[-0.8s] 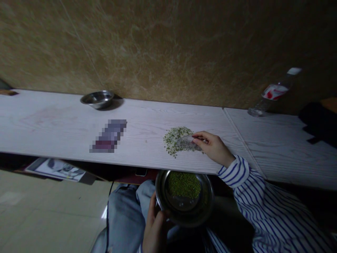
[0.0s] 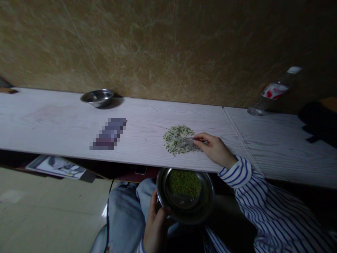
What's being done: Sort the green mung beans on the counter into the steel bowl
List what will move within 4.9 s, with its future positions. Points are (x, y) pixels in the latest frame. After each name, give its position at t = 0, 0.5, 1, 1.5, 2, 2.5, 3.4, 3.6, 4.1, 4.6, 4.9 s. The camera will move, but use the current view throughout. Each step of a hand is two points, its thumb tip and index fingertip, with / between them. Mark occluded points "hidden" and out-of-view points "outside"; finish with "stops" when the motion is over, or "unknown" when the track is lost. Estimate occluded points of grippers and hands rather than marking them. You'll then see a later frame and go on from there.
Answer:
clear plastic protractor: (190, 144) (193, 148) (195, 149) (196, 154) (196, 157) (194, 157) (193, 157) (193, 156) (191, 156) (194, 153) (194, 151)
right hand: (195, 142)/(192, 139) (198, 146)/(195, 143) (200, 148)/(197, 145) (202, 152)/(198, 148) (203, 154)/(200, 151) (201, 153)/(198, 150) (199, 153)/(196, 150) (198, 153)/(195, 150) (197, 153)/(195, 149) (197, 151)/(195, 147) (198, 150)/(196, 146)

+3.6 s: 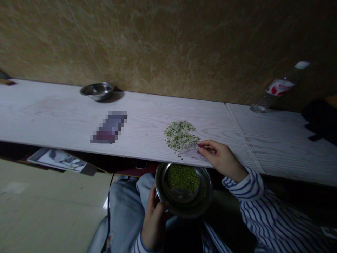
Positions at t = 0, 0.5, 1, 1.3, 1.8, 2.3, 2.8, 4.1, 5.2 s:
large steel bowl of mung beans: (184, 190) (184, 190) (184, 190) (185, 189) (184, 189) (183, 190) (182, 189) (181, 189) (177, 192)
clear plastic protractor: (193, 152) (191, 151) (194, 149) (195, 147) (194, 149) (190, 149) (190, 148) (185, 156) (207, 147)
left hand: (166, 199)/(159, 181) (167, 198)/(160, 181) (167, 198)/(160, 182) (167, 197)/(159, 182) (166, 198)/(160, 182) (165, 198)/(159, 182) (164, 198)/(158, 181) (163, 197)/(156, 180) (160, 201)/(155, 185)
right hand: (198, 149)/(196, 146) (198, 149)/(195, 145) (198, 146)/(195, 143) (198, 146)/(196, 142) (200, 148)/(197, 144) (195, 147)/(193, 143) (194, 146)/(192, 142) (191, 152)/(188, 149) (209, 145)/(211, 142)

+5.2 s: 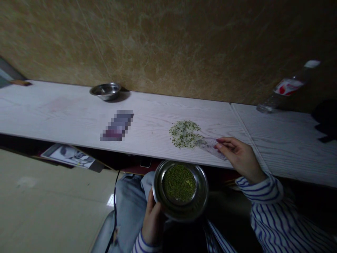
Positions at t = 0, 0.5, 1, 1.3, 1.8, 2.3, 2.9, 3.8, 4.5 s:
clear plastic protractor: (212, 147) (216, 146) (223, 141) (228, 142) (211, 142) (198, 141) (194, 142) (202, 143) (194, 140)
right hand: (214, 144)/(215, 142) (218, 144)/(220, 141) (226, 140)/(229, 137) (231, 141)/(235, 136) (214, 142)/(214, 140) (199, 139)/(199, 136) (195, 140)/(196, 135) (206, 141)/(202, 135) (196, 137)/(190, 131)

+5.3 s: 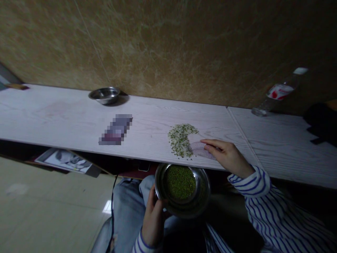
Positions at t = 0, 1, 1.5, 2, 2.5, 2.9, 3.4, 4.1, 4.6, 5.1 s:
clear plastic protractor: (201, 149) (206, 155) (204, 159) (206, 158) (201, 157) (196, 158) (196, 155) (189, 156) (194, 155) (192, 154)
right hand: (206, 146)/(199, 142) (212, 153)/(206, 149) (213, 158)/(207, 153) (213, 157)/(207, 151) (208, 156)/(203, 150) (203, 157)/(197, 151) (202, 154)/(196, 148) (195, 155)/(189, 149) (199, 153)/(194, 147) (197, 153)/(192, 147)

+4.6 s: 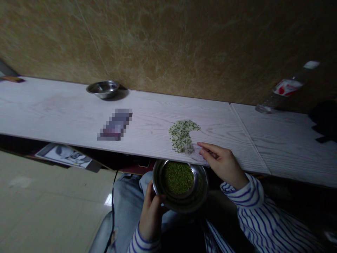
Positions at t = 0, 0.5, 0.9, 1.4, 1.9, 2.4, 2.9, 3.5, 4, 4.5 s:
clear plastic protractor: (195, 152) (194, 151) (196, 155) (192, 152) (189, 154) (189, 153) (193, 150) (188, 150) (188, 149) (192, 149)
right hand: (201, 151)/(195, 144) (199, 150)/(193, 144) (201, 153)/(195, 147) (198, 151)/(192, 145) (195, 151)/(189, 146) (195, 151)/(189, 145) (198, 148)/(193, 142) stops

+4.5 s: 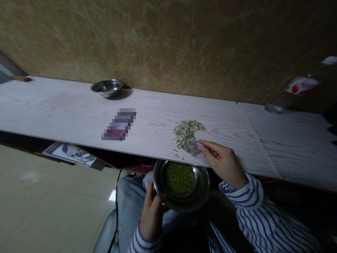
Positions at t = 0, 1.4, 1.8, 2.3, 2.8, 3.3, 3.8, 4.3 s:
large steel bowl of mung beans: (182, 186) (179, 184) (179, 184) (179, 183) (175, 181) (174, 180) (175, 180) (182, 191)
clear plastic protractor: (197, 150) (191, 145) (190, 145) (188, 146) (182, 145) (182, 147) (175, 154) (186, 152)
left hand: (164, 192)/(159, 175) (162, 191)/(156, 175) (161, 191)/(157, 176) (161, 189)/(156, 175) (158, 188)/(153, 173) (157, 187)/(152, 171) (158, 188)/(153, 172) (159, 197)/(155, 183)
right hand: (201, 148)/(195, 142) (197, 143)/(190, 136) (196, 144)/(190, 137) (195, 145)/(189, 139) (190, 144)/(184, 137) (189, 145)/(182, 139) (182, 151)/(174, 147) (194, 149)/(187, 143)

